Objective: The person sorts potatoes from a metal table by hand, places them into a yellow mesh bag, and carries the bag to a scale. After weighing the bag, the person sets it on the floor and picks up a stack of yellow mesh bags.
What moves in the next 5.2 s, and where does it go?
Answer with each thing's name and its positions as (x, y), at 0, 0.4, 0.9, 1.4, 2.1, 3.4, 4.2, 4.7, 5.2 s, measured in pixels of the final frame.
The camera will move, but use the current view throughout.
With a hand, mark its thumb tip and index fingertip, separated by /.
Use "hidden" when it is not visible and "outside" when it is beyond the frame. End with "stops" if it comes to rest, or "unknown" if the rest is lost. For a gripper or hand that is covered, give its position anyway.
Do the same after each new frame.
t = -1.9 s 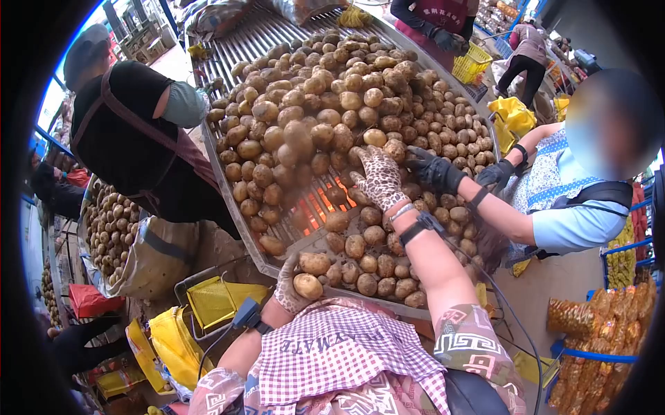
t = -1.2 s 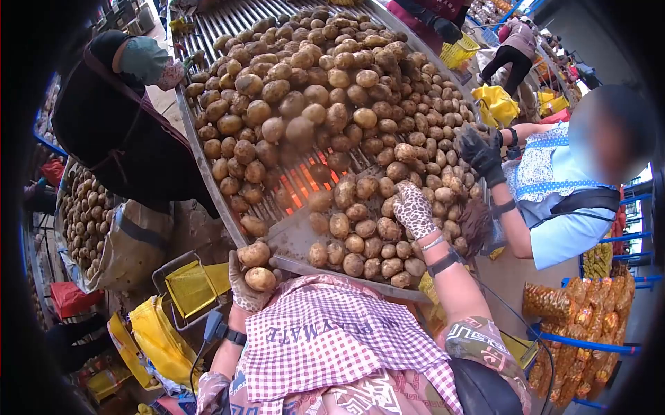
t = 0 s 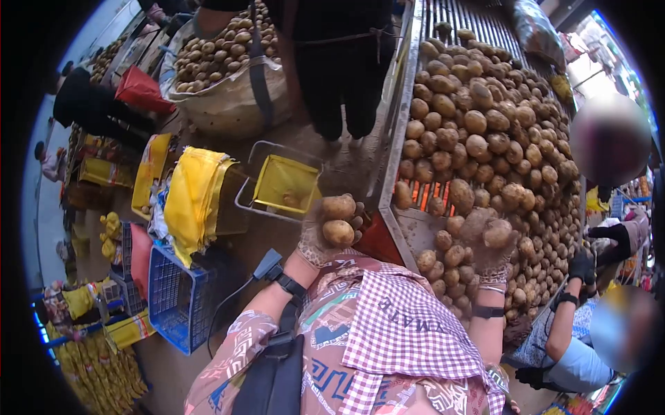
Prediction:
pair of potatoes: (338, 220) (287, 194) hidden hidden hidden hidden hidden hidden hidden
brown potato: (492, 231) (314, 178) hidden hidden hidden hidden hidden hidden hidden
handful of large potatoes: hidden hidden hidden (448, 193) (426, 193) (291, 181) hidden hidden hidden
left hand: (317, 198)/(349, 197) (282, 178)/(290, 175) (321, 167)/(337, 174) (442, 177)/(445, 187) (416, 170)/(437, 182) (272, 176)/(290, 170) (428, 160)/(438, 137) (423, 213)/(437, 206) (417, 216)/(428, 201)
right hand: (518, 231)/(490, 214) (329, 153)/(312, 164) (462, 206)/(472, 199) (451, 200)/(456, 189) (452, 175)/(460, 163) (314, 184)/(320, 160) (456, 240)/(465, 223) (472, 211)/(476, 189) (495, 190)/(490, 187)

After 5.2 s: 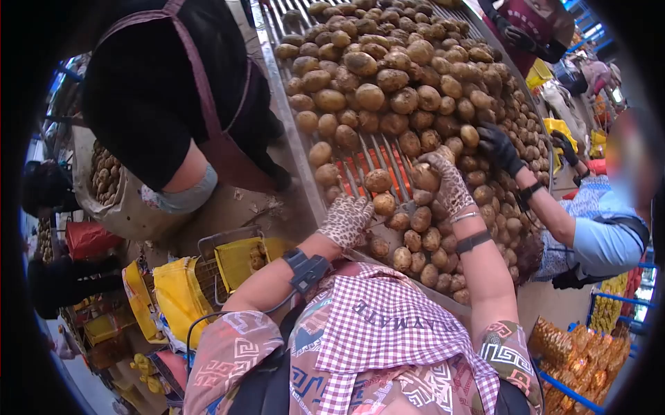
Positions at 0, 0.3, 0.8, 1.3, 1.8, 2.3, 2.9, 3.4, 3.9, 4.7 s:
pair of muddy potatoes: (428, 174) (382, 200) (288, 253) hidden hidden hidden hidden hidden hidden hidden
pale potato: hidden hidden hidden hidden hidden hidden (408, 165) (328, 271) hidden hidden
mottled potato: hidden hidden hidden hidden (447, 161) (449, 162) (458, 176) (336, 244) hidden hidden
left hand: (364, 230)/(366, 208) (383, 220)/(379, 199) (233, 275)/(245, 265) (227, 264)/(234, 258) (393, 228)/(391, 197) (411, 162)/(416, 136) (395, 145)/(413, 157) (311, 241)/(334, 231) (233, 266)/(238, 262) (387, 113)/(377, 84)
right hand: (426, 159)/(419, 157) (377, 196)/(377, 172) (274, 255)/(272, 237) (294, 252)/(293, 237) (428, 220)/(430, 213) (454, 168)/(455, 153) (472, 169)/(460, 163) (389, 234)/(377, 213) (400, 211)/(394, 200) (449, 120)/(436, 120)

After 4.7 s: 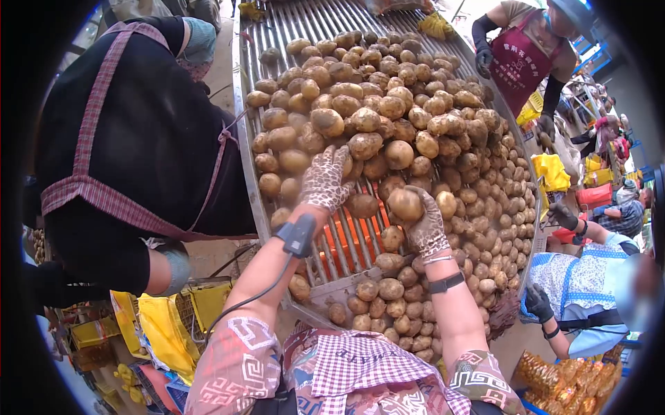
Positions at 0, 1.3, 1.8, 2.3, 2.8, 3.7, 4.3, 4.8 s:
handful of potatoes: (405, 205) (235, 324) hidden hidden hidden hidden hidden hidden
large yellow potato: hidden hidden hidden hidden hidden (320, 198) (356, 205) (369, 215)
pair of round potatoes: hidden hidden hidden hidden (399, 156) (399, 156) (391, 157) (386, 171)
left hand: (350, 180)/(341, 147) (220, 327)/(231, 306) (213, 307)/(211, 303) (229, 316)/(231, 313) (287, 206)/(281, 180) (311, 178)/(317, 183) (374, 182)/(373, 171) (369, 174)/(359, 156)
right hand: (414, 191)/(403, 188) (228, 314)/(224, 298) (214, 315)/(212, 300) (247, 280)/(249, 271) (363, 307)/(362, 296) (367, 202)/(371, 180) (391, 170)/(406, 148) (387, 179)/(386, 155)

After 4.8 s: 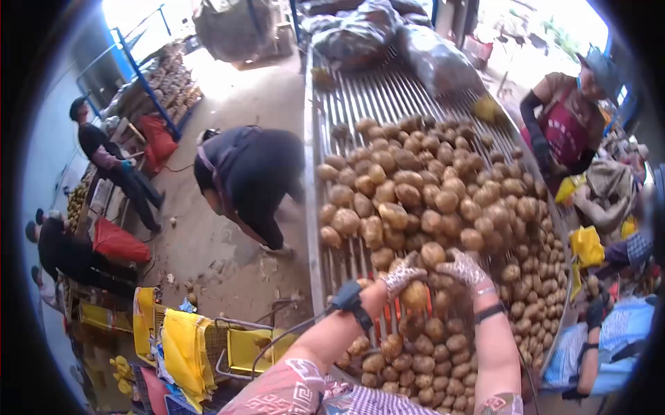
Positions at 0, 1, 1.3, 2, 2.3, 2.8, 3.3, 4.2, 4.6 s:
large yellow potato: (416, 297) (282, 387) (248, 374) hidden hidden hidden hidden hidden hidden
pair of round potatoes: (434, 257) (289, 370) (244, 362) hidden hidden hidden hidden hidden hidden
pair of pale potatoes: hidden hidden hidden (483, 292) (483, 292) (501, 298) (486, 311) (449, 340) (284, 366)
pair of large potatoes: hidden hidden hidden hidden hidden (437, 295) (428, 304) (408, 322) (265, 372)
left hand: (421, 261)/(414, 242) (273, 364)/(287, 345) (234, 358)/(243, 352) (334, 326)/(343, 312) (433, 295)/(441, 271) (441, 294)/(444, 282) (460, 298)/(477, 281) (406, 307)/(424, 314) (251, 359)/(273, 358)
right hand: (435, 264)/(436, 242) (285, 359)/(285, 344) (239, 353)/(242, 351) (399, 367)/(403, 350) (472, 325)/(483, 312) (501, 289)/(495, 284) (458, 314)/(469, 294) (454, 326)/(443, 312) (276, 355)/(277, 346)

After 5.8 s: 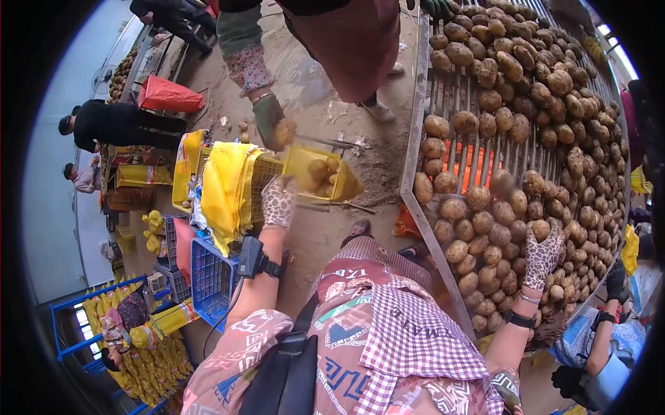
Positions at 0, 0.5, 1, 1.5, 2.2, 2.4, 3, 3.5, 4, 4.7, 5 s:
yellow mesh bag: (320, 173) (320, 173) (315, 174) (313, 177) (320, 157) (315, 154) (288, 143) (291, 144) (292, 141) (272, 161) (253, 171)
left hand: (296, 181)/(295, 177) (292, 173)/(286, 173) (298, 169)/(296, 172) (298, 174)/(298, 175) (299, 162)/(304, 165) (296, 153)/(297, 157) (283, 143)/(287, 146) (280, 115)/(284, 123) (275, 120)/(280, 128) (275, 140)/(278, 140) (247, 154)/(246, 157)
right hand: (532, 229)/(552, 219) (368, 231)/(380, 222) (272, 203)/(285, 194) (271, 194)/(273, 188) (285, 193)/(295, 203) (315, 160)/(312, 172) (283, 157)/(277, 159) (286, 161)/(278, 165) (289, 156)/(282, 160) (240, 171)/(244, 181) (231, 199)/(234, 205)

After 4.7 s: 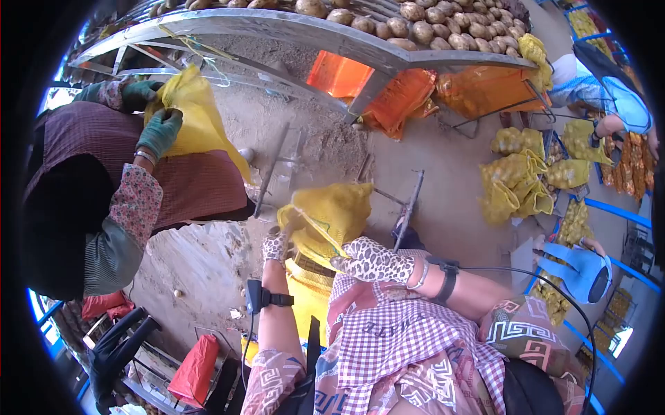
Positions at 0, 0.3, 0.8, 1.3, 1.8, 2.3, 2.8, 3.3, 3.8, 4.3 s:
yellow mesh bag: (326, 218) (326, 252) (395, 252) (517, 237) (564, 250) (586, 247) (589, 233) (577, 230) (573, 225) (567, 218)
left hand: (287, 224)/(285, 227) (294, 270)/(296, 274) (369, 281)/(360, 281) (499, 248)/(490, 240) (559, 243)/(552, 239) (583, 243)/(578, 240) (581, 225)/(579, 220) (576, 214)/(573, 211) (575, 213)/(571, 209) (570, 205)/(567, 199)
right hand: (332, 265)/(343, 264) (360, 290)/(365, 290) (429, 258)/(431, 257) (526, 249)/(521, 257) (570, 275)/(566, 274) (592, 265)/(588, 262) (595, 253)/(591, 251) (581, 248)/(579, 247) (572, 239)/(569, 239) (566, 226)/(562, 226)

